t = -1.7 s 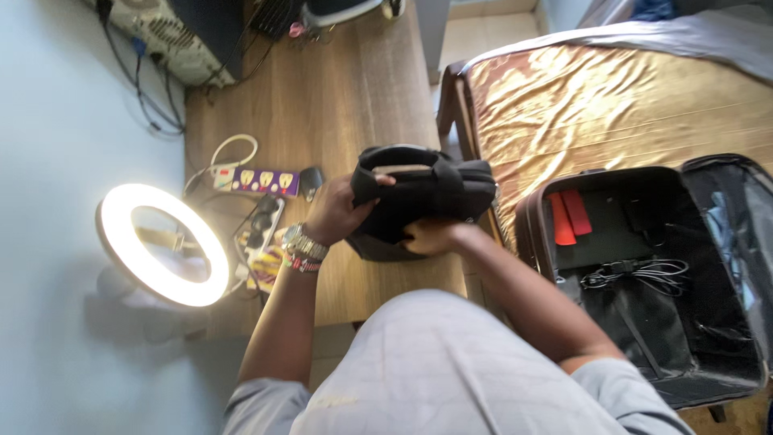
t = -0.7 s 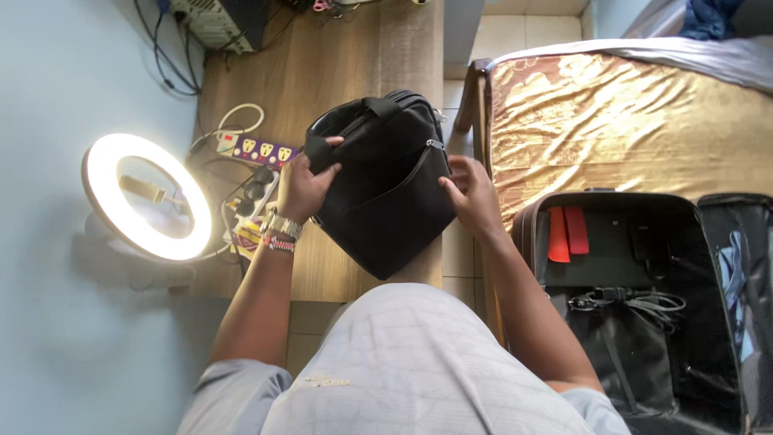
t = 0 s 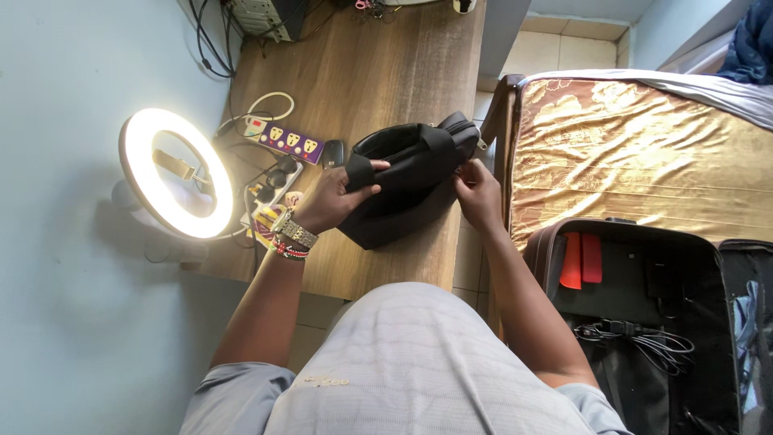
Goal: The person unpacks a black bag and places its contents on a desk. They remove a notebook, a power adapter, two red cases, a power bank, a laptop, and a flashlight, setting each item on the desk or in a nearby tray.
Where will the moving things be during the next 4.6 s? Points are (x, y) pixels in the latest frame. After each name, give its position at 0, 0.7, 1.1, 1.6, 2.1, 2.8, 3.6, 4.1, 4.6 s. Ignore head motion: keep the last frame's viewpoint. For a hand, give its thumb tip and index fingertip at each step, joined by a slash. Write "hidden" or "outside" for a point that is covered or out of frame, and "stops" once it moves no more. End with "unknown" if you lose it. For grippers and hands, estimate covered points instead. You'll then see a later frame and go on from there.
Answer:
black laptop bag: (405, 181) (407, 177) (426, 160) (441, 175) (445, 173) (452, 179) (437, 195) (448, 197) (449, 182)
left hand: (377, 189)/(385, 165) (371, 191)/(378, 164) (398, 170)/(405, 143) (408, 228)/(425, 216) (426, 243)/(437, 202) (421, 210)/(429, 191) (383, 170)/(383, 169) (418, 180)/(421, 166) (459, 228)/(463, 192)
right hand: (453, 177)/(457, 176) (382, 244)/(377, 234) (390, 225)/(397, 227) (504, 188)/(482, 187) (458, 215)/(454, 196) (456, 227)/(459, 199) (457, 215)/(450, 205) (479, 187)/(479, 174) (462, 185)/(469, 173)

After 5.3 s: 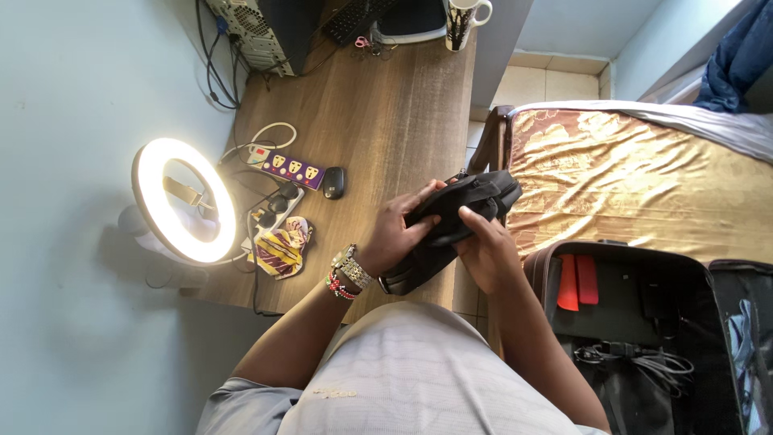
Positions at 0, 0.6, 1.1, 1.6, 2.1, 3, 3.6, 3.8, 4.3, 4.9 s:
black laptop bag: (449, 227) (448, 219) (440, 203) (412, 218) (357, 228) (375, 232) (358, 118) (298, 66) (210, 80) (202, 89)
left hand: (436, 220)/(436, 178) (439, 216)/(449, 187) (449, 267)/(458, 231) (379, 231)/(347, 155) (324, 217)/(310, 191) (316, 236)/(316, 203) (301, 140)/(298, 130) (242, 95)/(237, 90) (172, 74)/(160, 84) (154, 82)/(122, 105)
right hand: (466, 210)/(451, 188) (459, 209)/(456, 199) (497, 194)/(482, 184) (414, 210)/(415, 207) (371, 182)/(382, 168) (343, 284)/(346, 268) (367, 245)/(362, 237) (366, 213)/(360, 208) (336, 167)/(330, 170) (330, 162)/(327, 164)

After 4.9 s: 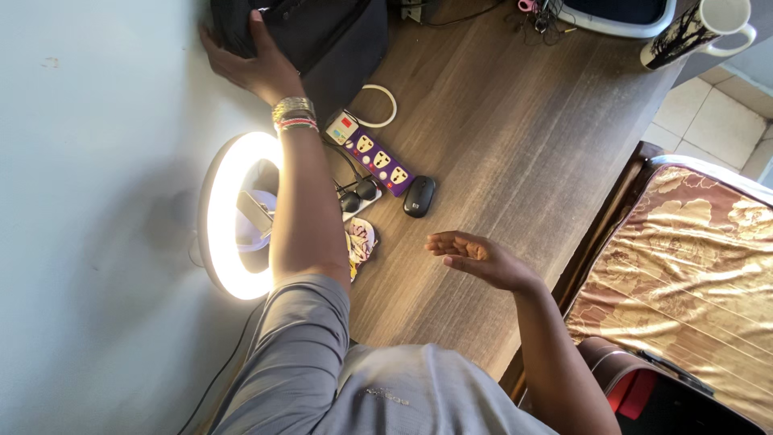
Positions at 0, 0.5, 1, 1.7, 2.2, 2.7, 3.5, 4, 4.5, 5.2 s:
black laptop bag: (316, 42) (308, 22) (327, 7) outside stops
black power adapter with coiled cable: outside outside outside outside outside outside outside outside outside (483, 418)
left hand: (254, 12)/(198, 26) (260, 31)/(243, 58) (276, 16)/(257, 34) (363, 68)/(316, 52) (521, 268)/(565, 272) outside outside outside outside outside/(505, 407)
right hand: (445, 260)/(434, 238) (441, 262)/(431, 241) (418, 239)/(412, 220) (418, 229)/(416, 206) (525, 284)/(545, 263) outside/(626, 399) outside outside outside outside/(488, 423)

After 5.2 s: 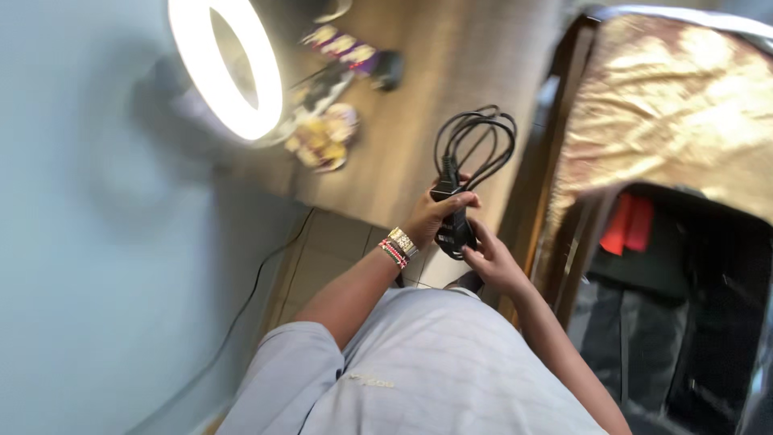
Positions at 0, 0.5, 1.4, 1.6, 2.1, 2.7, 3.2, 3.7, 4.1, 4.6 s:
black power adapter with coiled cable: (452, 199) (431, 199) (437, 203) (431, 203) (417, 194) (458, 203) (477, 205) (462, 200) (418, 194) (411, 193)
left hand: (466, 198)/(467, 178) (433, 197)/(432, 181) (440, 163)/(447, 180) (438, 161)/(443, 175) (404, 136)/(445, 143) (425, 153)/(441, 181) (437, 187)/(458, 173) (445, 190)/(450, 186) (400, 177)/(406, 180) (398, 180)/(403, 185)
right hand: (463, 248)/(463, 221) (430, 243)/(432, 226) (423, 239)/(424, 228) (422, 239)/(426, 225) (416, 239)/(423, 213) (481, 240)/(474, 232) (495, 227)/(491, 229) (485, 215)/(477, 208) (442, 196)/(446, 192) (437, 194)/(444, 176)

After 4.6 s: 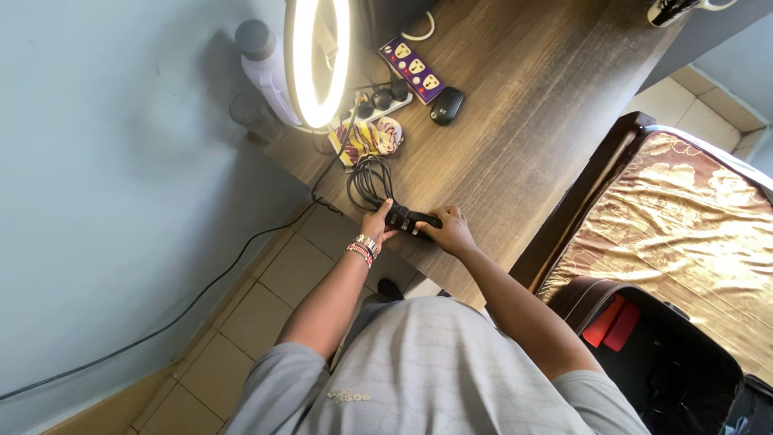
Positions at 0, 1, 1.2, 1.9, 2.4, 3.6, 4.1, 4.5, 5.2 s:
black power adapter with coiled cable: (396, 215) (389, 227) (386, 227) (375, 176) (346, 152) (340, 135) stops
yellow and purple patterned cloth: (367, 140) (391, 150) (435, 74) (444, 24) stops
bright orange-red case: (603, 323) (603, 323) (603, 323) (603, 323) (603, 323) (603, 323) (620, 377) (607, 369) (642, 406)
left hand: (390, 200)/(392, 207) (404, 208)/(385, 214) (403, 207)/(382, 213) (389, 175)/(372, 148) (321, 162)/(326, 135) (541, 369)/(544, 364) (590, 424)/(590, 418) (590, 422)/(587, 413) (629, 423)/(626, 388)
right hand: (419, 226)/(431, 213) (417, 146)/(418, 144) (457, 62)/(454, 52) (432, 130)/(425, 132) (394, 202)/(404, 193) (556, 371)/(547, 362) (594, 386)/(599, 396) (581, 376)/(583, 385) outside/(601, 413)

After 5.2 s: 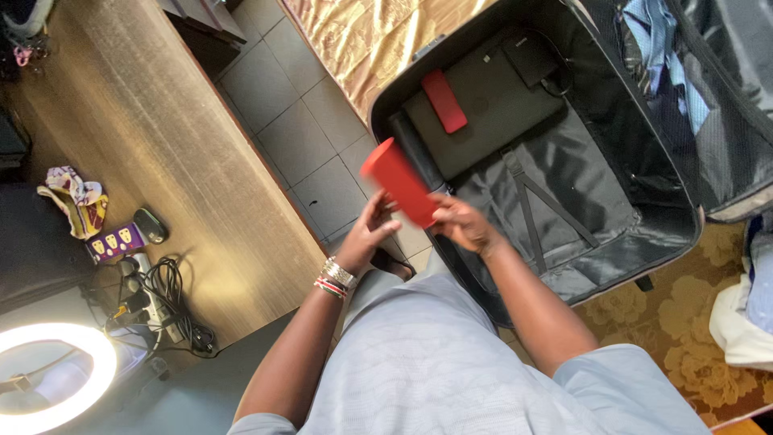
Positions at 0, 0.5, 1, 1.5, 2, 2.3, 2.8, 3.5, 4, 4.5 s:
bright orange-red case: (400, 184) (357, 234) (347, 246) (331, 260) (259, 321) (251, 335) (249, 323) (269, 338) (242, 291) (187, 198)
dark red case: (444, 100) (444, 100) (477, 99) (454, 182) (286, 310) (272, 325) (266, 290) (260, 288) (228, 208) (174, 106)
left hand: (396, 220)/(386, 188) (361, 219)/(364, 206) (344, 231)/(347, 220) (314, 267)/(318, 251) (231, 352)/(235, 332) (221, 371)/(224, 349) (206, 347)/(212, 324) (222, 363)/(232, 346) (184, 313)/(202, 294) (128, 199)/(144, 190)
right hand: (438, 212)/(426, 198) (454, 134)/(473, 106) (469, 124)/(486, 105) (450, 227)/(446, 209) (276, 376)/(274, 337) (253, 388)/(254, 351) (232, 330)/(239, 310) (226, 308)/(234, 292) (187, 231)/(184, 220) (137, 104)/(144, 108)

